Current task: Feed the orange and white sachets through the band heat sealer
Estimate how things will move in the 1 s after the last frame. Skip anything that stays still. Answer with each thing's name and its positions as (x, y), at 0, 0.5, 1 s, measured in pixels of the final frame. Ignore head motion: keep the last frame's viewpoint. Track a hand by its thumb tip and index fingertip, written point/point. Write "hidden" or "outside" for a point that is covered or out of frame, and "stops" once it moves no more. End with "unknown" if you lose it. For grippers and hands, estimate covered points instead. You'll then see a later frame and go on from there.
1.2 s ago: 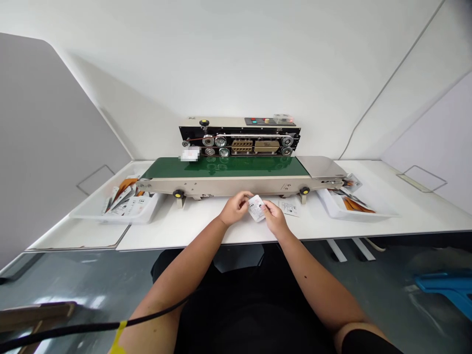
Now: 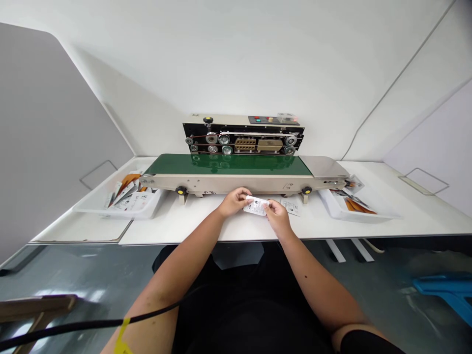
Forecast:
orange and white sachet: (257, 206) (258, 206) (294, 161)
right hand: (263, 204)/(262, 205) (264, 204)/(266, 203) (301, 168)/(304, 163)

